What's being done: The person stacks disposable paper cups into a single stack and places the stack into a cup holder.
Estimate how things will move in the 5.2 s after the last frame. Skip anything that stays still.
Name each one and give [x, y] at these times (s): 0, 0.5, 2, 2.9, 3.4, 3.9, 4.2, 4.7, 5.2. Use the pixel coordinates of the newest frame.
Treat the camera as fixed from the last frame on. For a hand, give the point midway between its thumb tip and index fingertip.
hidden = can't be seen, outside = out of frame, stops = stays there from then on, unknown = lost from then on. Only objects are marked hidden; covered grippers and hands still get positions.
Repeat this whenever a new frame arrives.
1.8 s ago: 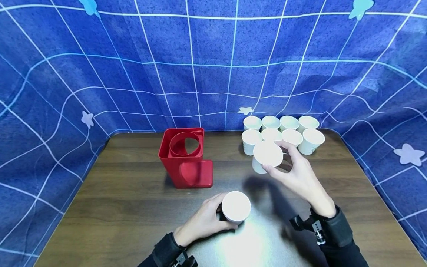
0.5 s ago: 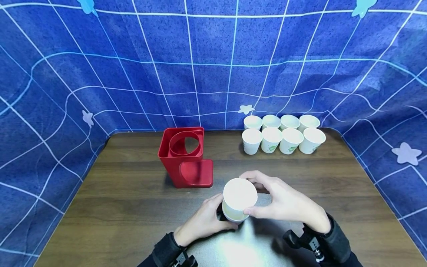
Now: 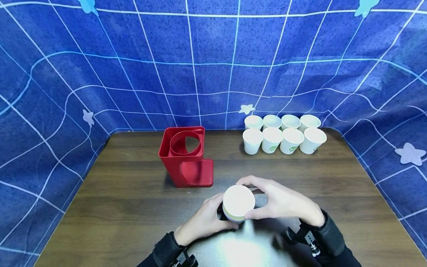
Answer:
white paper cup: [313, 140] [313, 140] [313, 140] [313, 140] [313, 140] [316, 143] [316, 145] [312, 141] [276, 149]
right hand: [236, 201] [234, 205] [274, 164] [315, 131] [312, 135] [314, 139] [313, 141] [307, 138] [277, 147]

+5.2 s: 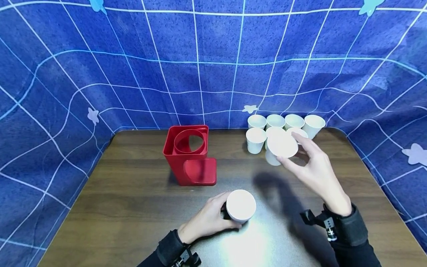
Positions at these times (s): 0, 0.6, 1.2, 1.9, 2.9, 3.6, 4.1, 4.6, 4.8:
white paper cup: [280, 148] [259, 170] [244, 199] [241, 205] stops
right hand: [281, 146] [259, 168] [244, 196] [238, 205] [237, 205] [245, 194] [275, 159] [296, 140] [299, 138]

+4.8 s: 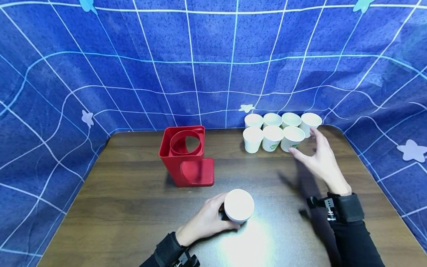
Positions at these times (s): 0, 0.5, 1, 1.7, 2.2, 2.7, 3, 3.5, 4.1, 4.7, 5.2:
white paper cup: [292, 139] [292, 139] [292, 139] [291, 139] [294, 139] [301, 141] [304, 141] [300, 138] [299, 136] [298, 135] [292, 137]

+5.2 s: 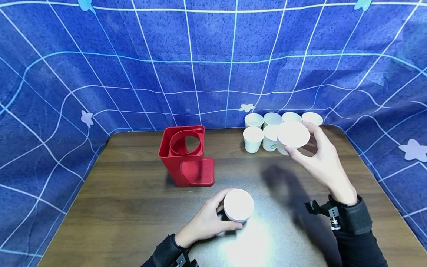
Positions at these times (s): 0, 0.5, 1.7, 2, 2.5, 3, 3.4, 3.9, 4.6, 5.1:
white paper cup: [292, 137] [282, 143] [246, 184] [244, 193] [241, 202] [240, 204] stops
right hand: [290, 136] [280, 142] [246, 182] [243, 189] [240, 200] [239, 202] [237, 205] [237, 206] [250, 180] [265, 159]

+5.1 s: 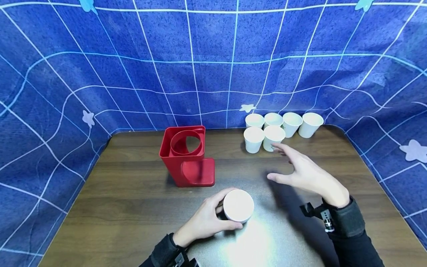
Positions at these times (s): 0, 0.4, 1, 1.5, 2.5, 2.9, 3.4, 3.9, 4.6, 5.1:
white paper cup: [274, 137] [274, 137] [274, 137] [273, 138] [273, 138] [278, 138] [285, 143] [287, 146] [278, 147] [263, 160]
right hand: [265, 159] [273, 149] [279, 140] [272, 136] [272, 134] [276, 135] [282, 140] [285, 144] [277, 145] [261, 158]

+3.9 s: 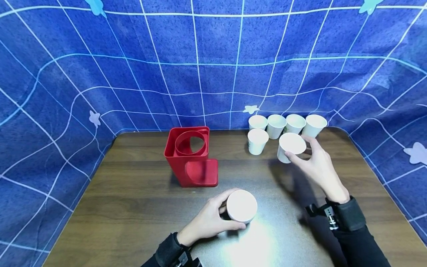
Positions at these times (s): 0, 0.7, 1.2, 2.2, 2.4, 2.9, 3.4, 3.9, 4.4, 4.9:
white paper cup: [291, 147] [282, 148] [266, 161] [251, 187] [247, 193] [243, 201] [242, 204] stops
right hand: [288, 145] [280, 146] [265, 159] [250, 185] [247, 190] [241, 198] [240, 203] [239, 204] [239, 205] [242, 190]

